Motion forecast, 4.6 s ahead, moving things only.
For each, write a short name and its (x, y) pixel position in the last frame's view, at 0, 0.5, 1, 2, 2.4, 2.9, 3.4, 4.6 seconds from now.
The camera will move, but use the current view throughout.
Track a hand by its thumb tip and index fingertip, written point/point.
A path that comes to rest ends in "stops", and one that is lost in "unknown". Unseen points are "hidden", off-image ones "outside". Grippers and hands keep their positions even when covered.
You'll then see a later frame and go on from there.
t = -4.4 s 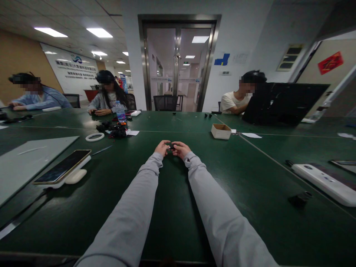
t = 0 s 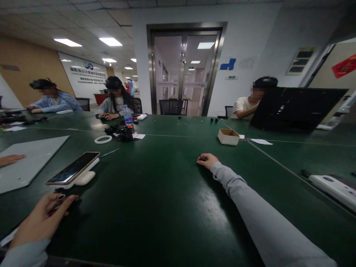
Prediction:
small black lens assembly with silver ring: (201, 157) (196, 155) (191, 153) (182, 150) stops
right hand: (197, 162)/(198, 161) (191, 158)/(194, 157) (186, 156)/(190, 155) (180, 152)/(181, 148) (182, 150)/(183, 147) (182, 153)/(183, 147) (181, 153)/(183, 147) (183, 150)/(184, 149)

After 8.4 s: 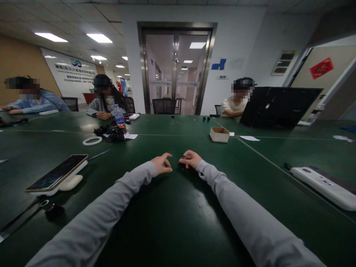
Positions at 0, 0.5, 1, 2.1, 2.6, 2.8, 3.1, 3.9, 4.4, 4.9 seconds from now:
small black lens assembly with silver ring: (51, 208) (51, 208) (68, 198) (171, 151) (173, 152) (173, 152) stops
small black lens assembly with silver ring: (184, 158) (283, 198) (289, 201) (293, 203) (294, 203) stops
right hand: (180, 161)/(184, 157) (285, 201)/(275, 190) (289, 204)/(283, 195) (290, 203)/(288, 200) (289, 204)/(287, 200) unknown

